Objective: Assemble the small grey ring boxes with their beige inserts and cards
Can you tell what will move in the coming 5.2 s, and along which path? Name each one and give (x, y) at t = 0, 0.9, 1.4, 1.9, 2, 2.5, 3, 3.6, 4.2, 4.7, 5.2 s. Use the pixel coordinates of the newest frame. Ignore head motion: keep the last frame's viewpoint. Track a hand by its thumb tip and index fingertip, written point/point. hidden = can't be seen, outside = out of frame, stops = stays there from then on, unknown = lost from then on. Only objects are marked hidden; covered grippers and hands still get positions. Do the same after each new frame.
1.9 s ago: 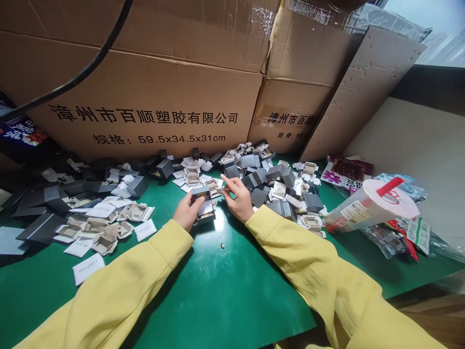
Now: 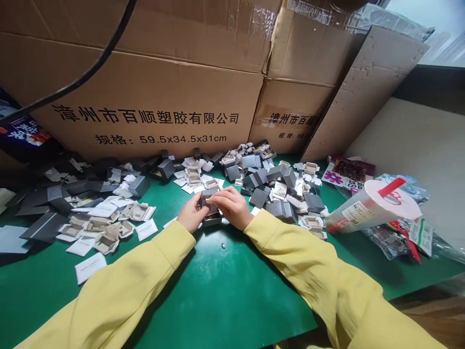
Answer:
small grey ring box: (210, 207) (211, 207) (211, 208) (211, 209) (211, 209) (210, 208) (206, 203) (201, 201) (197, 202) stops
beige folded insert: hidden hidden hidden hidden hidden hidden (209, 202) (216, 193) (217, 190) (225, 185) (216, 195)
left hand: (213, 205)/(212, 198) (214, 206)/(214, 195) (213, 205)/(214, 197) (214, 207)/(214, 199) (214, 207)/(214, 199) (213, 207)/(213, 194) (207, 198)/(206, 191) (199, 192)/(199, 188) (203, 197)/(195, 188) (208, 202)/(198, 187) (206, 200)/(198, 187)
right hand: (216, 203)/(209, 202) (215, 202)/(209, 204) (216, 199)/(209, 199) (213, 201)/(211, 200) (214, 201)/(211, 200) (218, 196)/(216, 189) (215, 202)/(215, 193) (216, 201)/(215, 191) (220, 198)/(216, 181) (227, 191)/(226, 176) (218, 202)/(211, 187)

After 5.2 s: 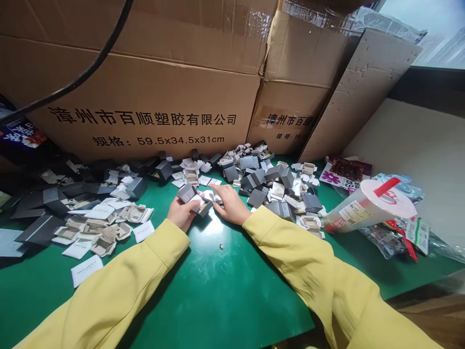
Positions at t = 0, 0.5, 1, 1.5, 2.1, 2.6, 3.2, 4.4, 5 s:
beige folded insert: (214, 196) (212, 194) (220, 185) (207, 196) (212, 195) (209, 196) stops
right hand: (216, 203)/(209, 188) (217, 201)/(214, 193) (219, 193)/(224, 176) (209, 208)/(210, 182) (210, 206)/(211, 182) (209, 207)/(210, 186) (210, 203)/(209, 200) stops

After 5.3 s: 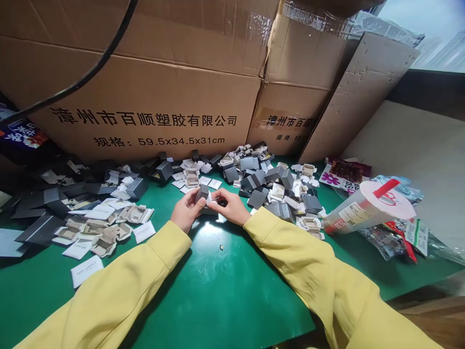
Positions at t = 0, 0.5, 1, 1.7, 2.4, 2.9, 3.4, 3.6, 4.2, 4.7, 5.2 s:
beige folded insert: (209, 198) (211, 196) (210, 197) (212, 201) hidden hidden hidden hidden (210, 206) stops
right hand: (209, 205)/(212, 201) (213, 203)/(208, 191) (212, 204)/(207, 193) (208, 207)/(205, 198) (207, 208)/(204, 204) (207, 209)/(206, 208) (207, 212)/(206, 205) stops

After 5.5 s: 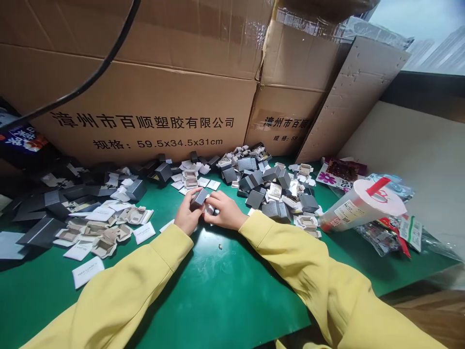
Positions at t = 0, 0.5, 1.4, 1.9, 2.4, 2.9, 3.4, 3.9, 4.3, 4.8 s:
right hand: (205, 215)/(202, 206) (203, 218)/(202, 208) (204, 219)/(203, 207) (205, 219)/(204, 208) (201, 220)/(203, 202) (202, 218)/(202, 204) (206, 213)/(207, 202) (210, 203)/(209, 198) (209, 206)/(206, 196) (207, 210)/(205, 199)

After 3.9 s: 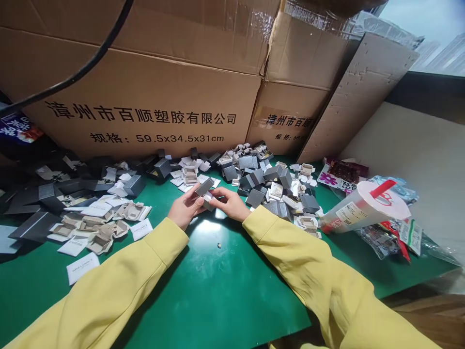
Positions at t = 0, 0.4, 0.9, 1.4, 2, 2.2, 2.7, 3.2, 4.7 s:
beige folded insert: (208, 197) (208, 197) (207, 198) (206, 200) (204, 201) (201, 200) (206, 199) (207, 208) (210, 207)
left hand: (206, 197)/(200, 183) (202, 194)/(201, 184) (202, 194)/(202, 185) (202, 194)/(202, 185) (199, 193)/(199, 184) (197, 192)/(198, 183) (197, 192)/(203, 187) (207, 199)/(205, 193) (208, 203)/(205, 190)
right hand: (209, 200)/(208, 196) (208, 204)/(205, 193) (206, 207)/(205, 196) (207, 207)/(204, 199) (201, 217)/(198, 199) (206, 208)/(202, 195) (210, 199)/(208, 200) (209, 200)/(212, 199) (215, 198)/(211, 199)

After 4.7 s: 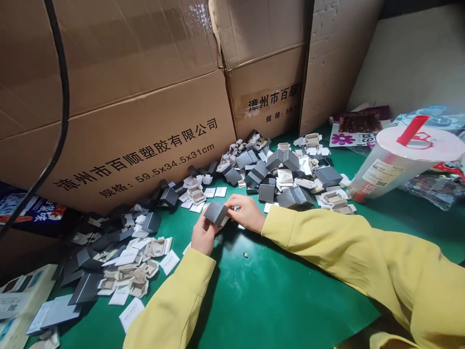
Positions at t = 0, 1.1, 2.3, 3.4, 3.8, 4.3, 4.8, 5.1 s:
small grey ring box: (216, 213) (209, 207) (212, 208) (211, 204) (205, 204) (210, 207) (212, 206) (215, 209)
beige folded insert: (223, 220) (214, 210) (218, 213) (218, 210) (212, 209) (212, 207) (214, 207) (215, 209)
left hand: (219, 217)/(214, 204) (208, 208)/(208, 204) (212, 213)/(213, 201) (220, 218)/(206, 202) (216, 216)/(206, 203) (207, 210)/(213, 206) (208, 209)/(216, 211) (211, 210)/(218, 214)
right hand: (225, 210)/(221, 212) (218, 217)/(216, 204) (219, 215)/(220, 212) (222, 219)/(219, 206) (220, 217)/(216, 211) (224, 200)/(218, 201) (222, 211)/(217, 209) (222, 212)/(217, 210)

